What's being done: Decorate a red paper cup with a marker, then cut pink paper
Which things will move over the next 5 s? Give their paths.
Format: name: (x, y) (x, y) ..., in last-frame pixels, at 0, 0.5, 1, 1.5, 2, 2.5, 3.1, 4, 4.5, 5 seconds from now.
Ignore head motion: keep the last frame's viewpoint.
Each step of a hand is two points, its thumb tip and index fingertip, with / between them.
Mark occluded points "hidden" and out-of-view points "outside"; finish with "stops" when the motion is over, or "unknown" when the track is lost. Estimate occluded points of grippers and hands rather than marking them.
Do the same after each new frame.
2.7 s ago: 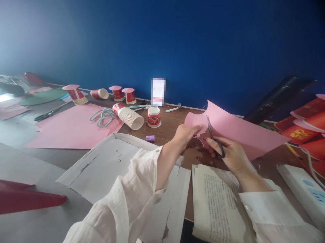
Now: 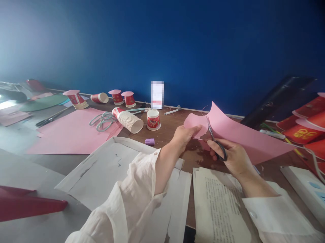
black-handled scissors: (215, 141) (215, 141) (215, 141) (214, 141) (213, 142) (214, 140) (216, 139) (216, 138) (220, 136) (214, 138)
large pink paper sheet: (245, 138) (245, 138) (245, 139) (245, 139) (243, 139) (244, 138) (246, 138) (246, 138) (231, 139) (231, 139)
right hand: (207, 141)/(206, 146) (207, 141)/(210, 150) (208, 141)/(208, 147) (206, 141)/(207, 147) (206, 142)/(206, 148) (207, 139)/(208, 149) (209, 138)/(213, 150) (209, 138)/(213, 149) (212, 134)/(211, 142) (206, 137)/(205, 146)

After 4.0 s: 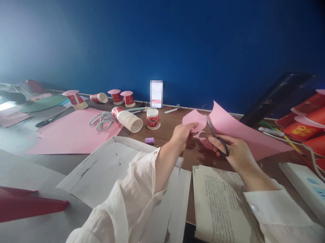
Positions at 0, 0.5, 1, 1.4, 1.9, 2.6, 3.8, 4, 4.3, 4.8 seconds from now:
large pink paper sheet: (245, 136) (230, 137) stops
left hand: (198, 123)/(194, 127) (202, 124)/(198, 125) (201, 126)/(198, 127) (201, 124)/(198, 126) (203, 123)/(197, 125) (206, 126)/(202, 128) (208, 126)/(205, 130) stops
right hand: (208, 136)/(212, 147) (212, 133)/(210, 140) (205, 136)/(204, 144) (206, 136)/(200, 140) (206, 137)/(200, 135) (205, 137)/(199, 137) (205, 137)/(200, 138) (204, 137)/(200, 137) (205, 137)/(200, 138) (205, 136)/(203, 143)

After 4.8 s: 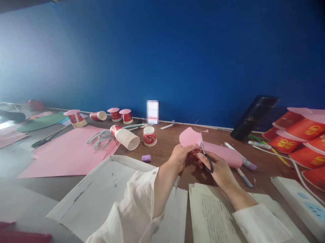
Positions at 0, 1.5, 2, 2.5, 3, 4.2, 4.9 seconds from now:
left hand: (198, 145)/(198, 148) (198, 144)/(198, 148) (198, 144)/(198, 147) (198, 143)/(198, 146) (196, 143)/(195, 144) (192, 139)/(189, 142) (192, 139)/(189, 142)

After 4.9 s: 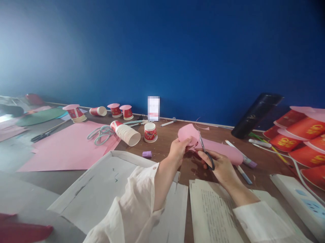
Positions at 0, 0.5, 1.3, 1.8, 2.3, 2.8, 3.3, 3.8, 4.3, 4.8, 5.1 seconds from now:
right hand: (198, 152)/(200, 160) (198, 152)/(198, 157) (198, 152)/(196, 154) (197, 152)/(196, 152) (198, 152)/(195, 152) (198, 153)/(196, 155) (198, 152)/(196, 155) (198, 152)/(196, 152) (198, 151)/(196, 150) (200, 151)/(198, 150) (200, 150)/(199, 153)

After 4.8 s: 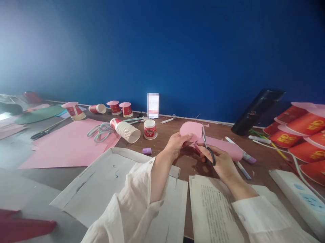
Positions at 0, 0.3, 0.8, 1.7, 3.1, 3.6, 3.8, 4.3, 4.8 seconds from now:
right hand: (200, 147)/(198, 146) (200, 147)/(198, 150) (200, 146)/(201, 154) (200, 146)/(202, 155) (200, 147)/(199, 151) (199, 147)/(199, 148) stops

